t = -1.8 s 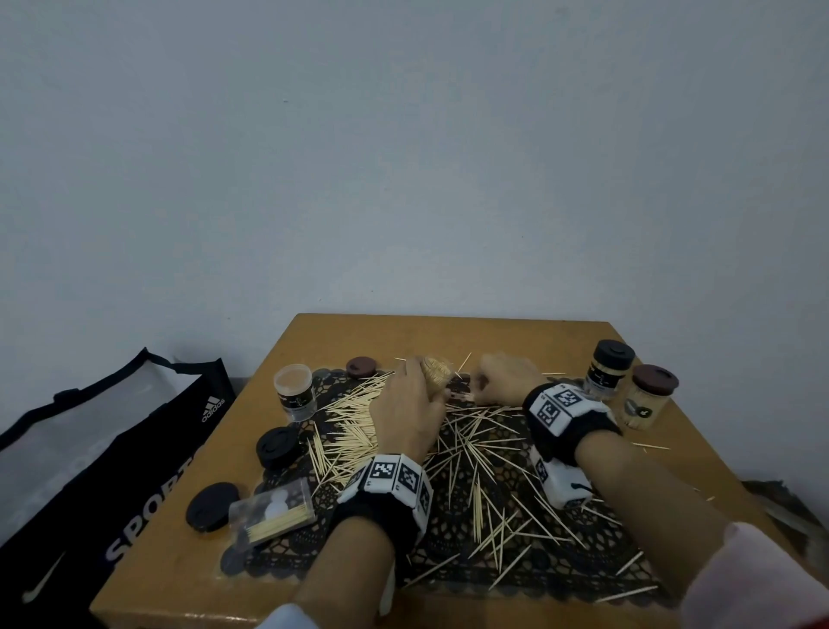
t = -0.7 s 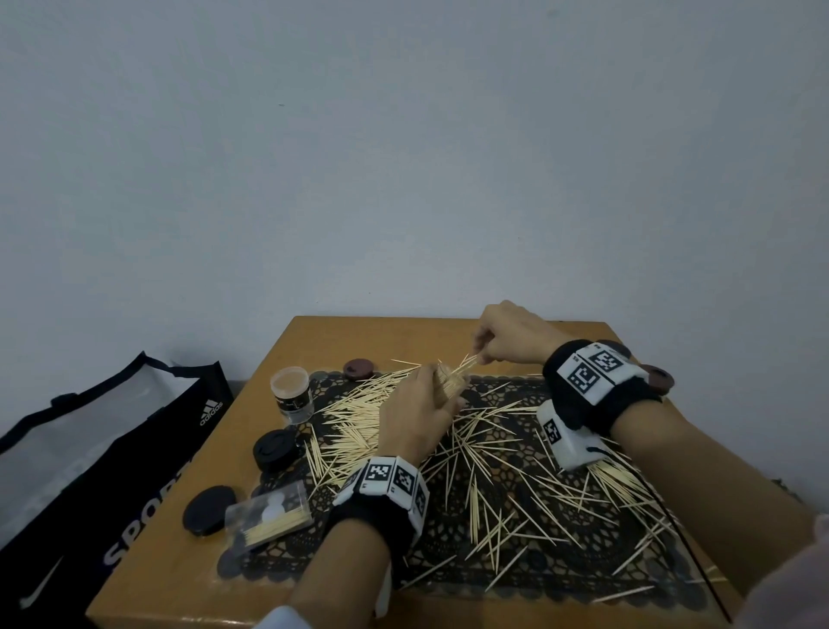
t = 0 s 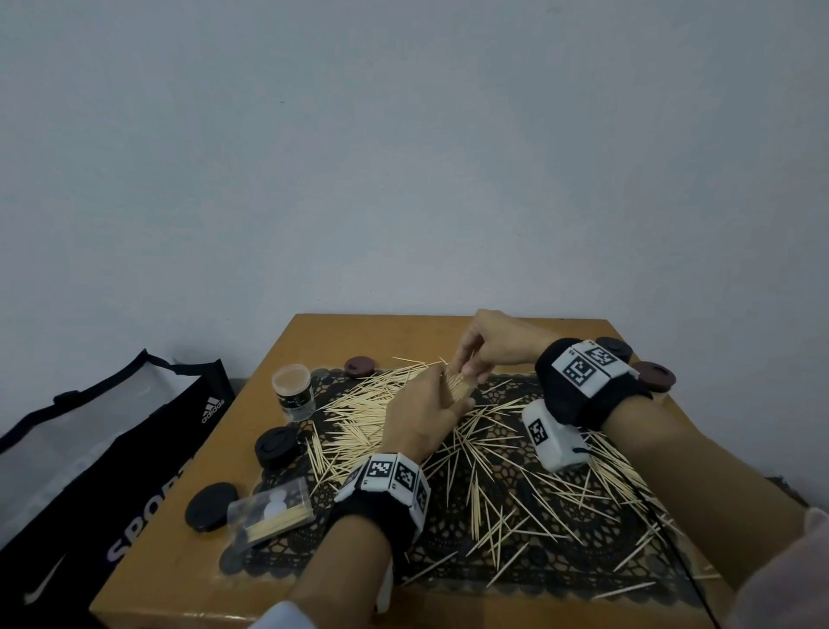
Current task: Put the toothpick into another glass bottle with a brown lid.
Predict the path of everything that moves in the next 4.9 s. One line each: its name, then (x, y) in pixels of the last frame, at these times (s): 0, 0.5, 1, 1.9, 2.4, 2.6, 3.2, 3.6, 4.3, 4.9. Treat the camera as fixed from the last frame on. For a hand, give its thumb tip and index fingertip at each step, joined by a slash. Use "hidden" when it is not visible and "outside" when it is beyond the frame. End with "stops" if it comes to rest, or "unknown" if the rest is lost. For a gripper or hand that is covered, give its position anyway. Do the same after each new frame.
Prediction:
clear toothpick bottle: (456, 389) (443, 378) (435, 376) stops
small bunch of toothpicks: (460, 377) (443, 356) hidden hidden hidden hidden hidden hidden hidden hidden
small bunch of toothpicks: hidden hidden hidden hidden hidden hidden hidden hidden (469, 433) (477, 378)
left hand: (475, 397)/(448, 375) (465, 377)/(438, 374) (456, 375)/(427, 374) (455, 377)/(422, 366) (455, 378)/(425, 367) stops
right hand: (467, 373)/(457, 373) (447, 338)/(440, 324) (452, 354)/(435, 335) (463, 445)/(461, 413) (476, 459)/(476, 420) (483, 453)/(477, 426) (467, 433)/(469, 420) (466, 414)/(457, 400) (478, 434)/(480, 432) (485, 381)/(487, 386)

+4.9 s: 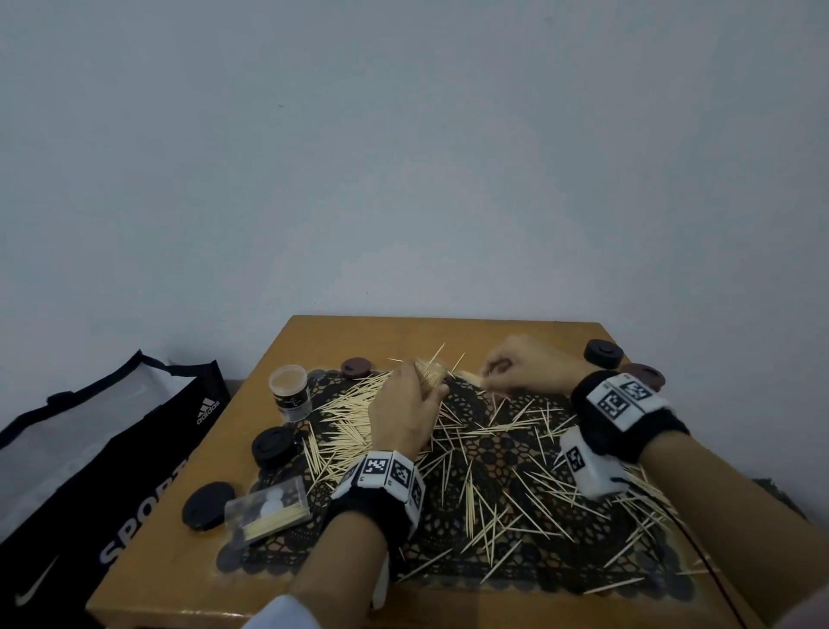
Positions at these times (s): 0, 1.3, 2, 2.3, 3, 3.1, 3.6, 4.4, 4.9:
clear toothpick bottle: (431, 377) (443, 379) (453, 382) (449, 376) (442, 376) (441, 374) (445, 376) (442, 386) (450, 384)
small bunch of toothpicks: (471, 379) (453, 362) (458, 365) (453, 360) hidden hidden hidden hidden hidden
left hand: (447, 382)/(421, 374) (461, 388)/(437, 367) (475, 391)/(449, 373) (468, 380)/(444, 366) (463, 377)/(432, 359) (464, 376)/(429, 340) (469, 380)/(441, 355) (462, 379)/(424, 347) (476, 380)/(438, 342)
right hand: (480, 382)/(482, 387) (458, 367)/(451, 362) (464, 357)/(453, 352) (458, 349)/(447, 350) (475, 351)/(450, 341) (491, 372)/(460, 362) (480, 400)/(487, 410) (482, 359)/(475, 341) (453, 356)/(449, 353)

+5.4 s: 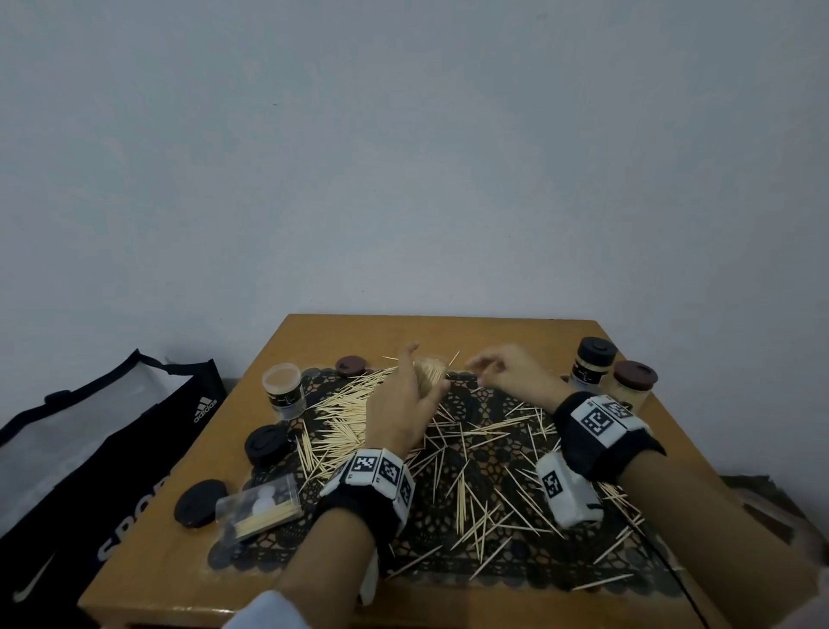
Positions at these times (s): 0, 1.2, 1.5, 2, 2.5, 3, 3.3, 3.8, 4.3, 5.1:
clear toothpick bottle: (431, 376) (440, 382) (447, 381) (448, 376) (448, 377) (447, 379) (450, 376) (453, 379) (443, 376) (440, 372)
small bunch of toothpicks: hidden (477, 342) (453, 345) (452, 358) (452, 362) hidden hidden hidden hidden hidden
left hand: (448, 375)/(415, 342) (459, 391)/(432, 352) (467, 388)/(442, 351) (471, 386)/(445, 349) (471, 385)/(447, 349) (469, 386)/(443, 350) (468, 387)/(443, 348) (467, 387)/(428, 340) (458, 390)/(435, 365) (457, 386)/(428, 359)
right hand: (473, 386)/(460, 373) (477, 346)/(474, 337) (450, 347)/(450, 339) (448, 330)/(442, 344) (453, 340)/(446, 340) (444, 360)/(438, 353) (445, 357)/(440, 356) (447, 383)/(452, 352) (458, 350)/(458, 342) (555, 400)/(547, 395)

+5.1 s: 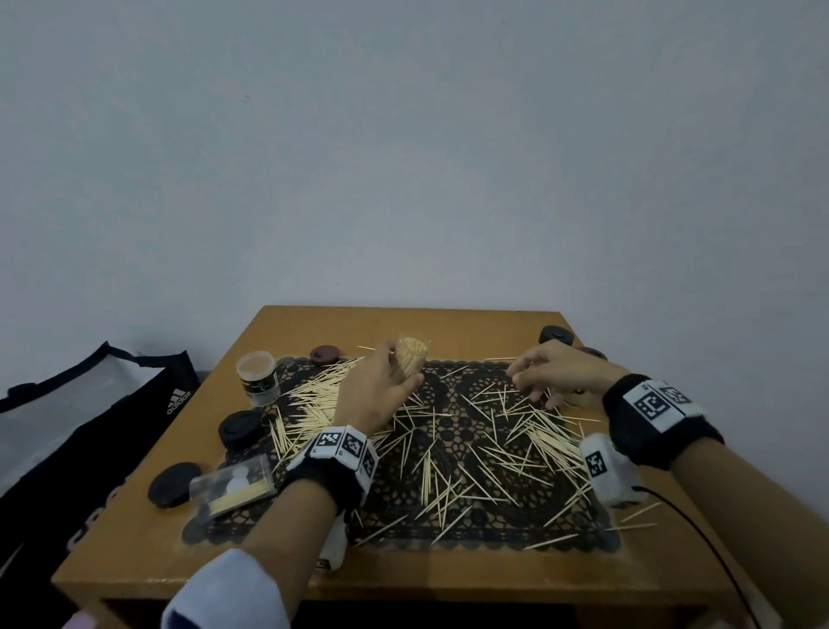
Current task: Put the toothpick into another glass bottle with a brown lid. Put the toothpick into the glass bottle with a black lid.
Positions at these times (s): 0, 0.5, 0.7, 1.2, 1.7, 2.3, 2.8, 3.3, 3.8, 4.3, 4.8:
clear toothpick bottle: (409, 358) (346, 295) (297, 282) (260, 296) (310, 307) (405, 335) (443, 335) (481, 342) (473, 337) (465, 333) (465, 333)
small brown lid: (325, 354) (325, 354) (325, 354) (329, 324) (334, 288) (411, 311) (450, 303) (481, 317) (474, 317) (467, 316) (467, 316)
clear bottle with black label: (259, 379) (259, 379) (259, 379) (259, 379) (259, 379) (259, 379) (259, 379) (258, 378) (257, 377) (278, 359) (287, 361)
left hand: (424, 371)/(398, 346) (369, 309)/(339, 292) (322, 300)/(296, 286) (291, 313)/(269, 302) (336, 327)/(318, 306) (415, 347)/(402, 335) (449, 353)/(424, 315) (310, 358)/(284, 320) (267, 398)/(244, 358) (295, 355)/(273, 340) (308, 362)/(283, 339)
right hand: (515, 383)/(508, 378) (420, 362)/(418, 363) (372, 358)/(373, 354) (316, 365)/(316, 355) (339, 284)/(332, 276) (396, 319)/(395, 298) (439, 322)/(437, 300) (487, 329)/(473, 310) (445, 332)/(432, 293) (309, 438)/(300, 370) (321, 425)/(315, 364)

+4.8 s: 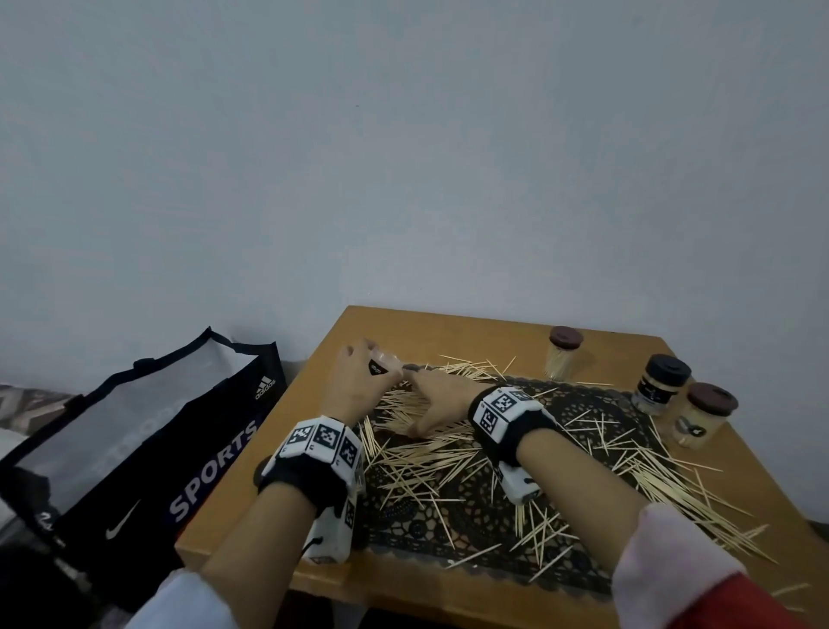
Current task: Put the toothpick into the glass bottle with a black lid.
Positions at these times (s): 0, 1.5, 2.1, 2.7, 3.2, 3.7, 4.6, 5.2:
clear bottle with black label: (382, 366) (423, 370) (446, 387) (454, 393) (455, 391) (460, 391) (462, 386) (457, 381)
thick bunch of toothpicks: (404, 407) (466, 351) (471, 384) (465, 388) (476, 378) (476, 381) (470, 379) (466, 375)
left hand: (401, 369)/(377, 343) (433, 377)/(417, 350) (463, 402)/(452, 381) (469, 412)/(460, 383) (470, 407)/(456, 377) (475, 408)/(462, 384) (480, 401)/(465, 378) (476, 394)/(461, 369)
right hand: (408, 432)/(403, 370) (477, 364)/(480, 365) (492, 387)/(486, 383) (466, 393)/(460, 382) (489, 386)/(474, 379) (491, 395)/(467, 367) (470, 381)/(467, 369) (480, 384)/(470, 365)

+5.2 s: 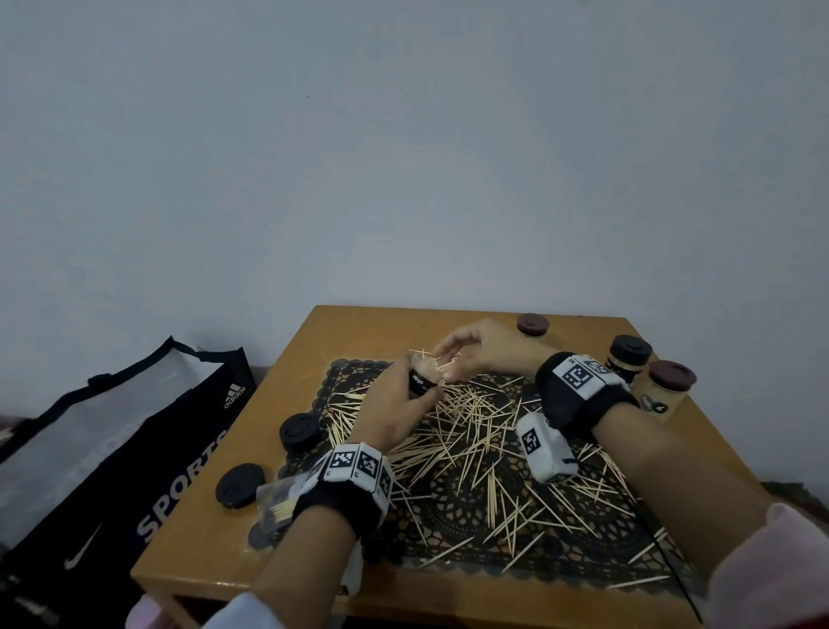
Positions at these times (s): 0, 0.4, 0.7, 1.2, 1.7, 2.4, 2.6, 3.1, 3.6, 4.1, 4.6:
clear bottle with black label: (424, 376) (430, 381) (431, 381) (434, 378) (429, 377) (429, 381) (430, 382) (397, 362) (399, 365) stops
thick bunch of toothpicks: (434, 368) (438, 373) (439, 373) (442, 369) (441, 373) (441, 380) (431, 374) (406, 361) stops
left hand: (444, 387)/(428, 364) (449, 395)/(435, 363) (450, 395)/(436, 365) (454, 388)/(440, 363) (452, 395)/(423, 346) (441, 399)/(428, 355) (448, 400)/(434, 357) (405, 375)/(382, 345) (402, 375)/(381, 349) (407, 380)/(384, 348) (410, 381)/(387, 350)
right hand: (447, 377)/(437, 358) (448, 366)/(441, 359) (440, 368)/(429, 360) (431, 340)/(429, 333) (443, 384)/(432, 351) (454, 380)/(440, 346) (453, 382)/(440, 354) (432, 385)/(452, 357) (400, 388)/(414, 365) (442, 376)/(422, 365) (434, 399)/(432, 377)

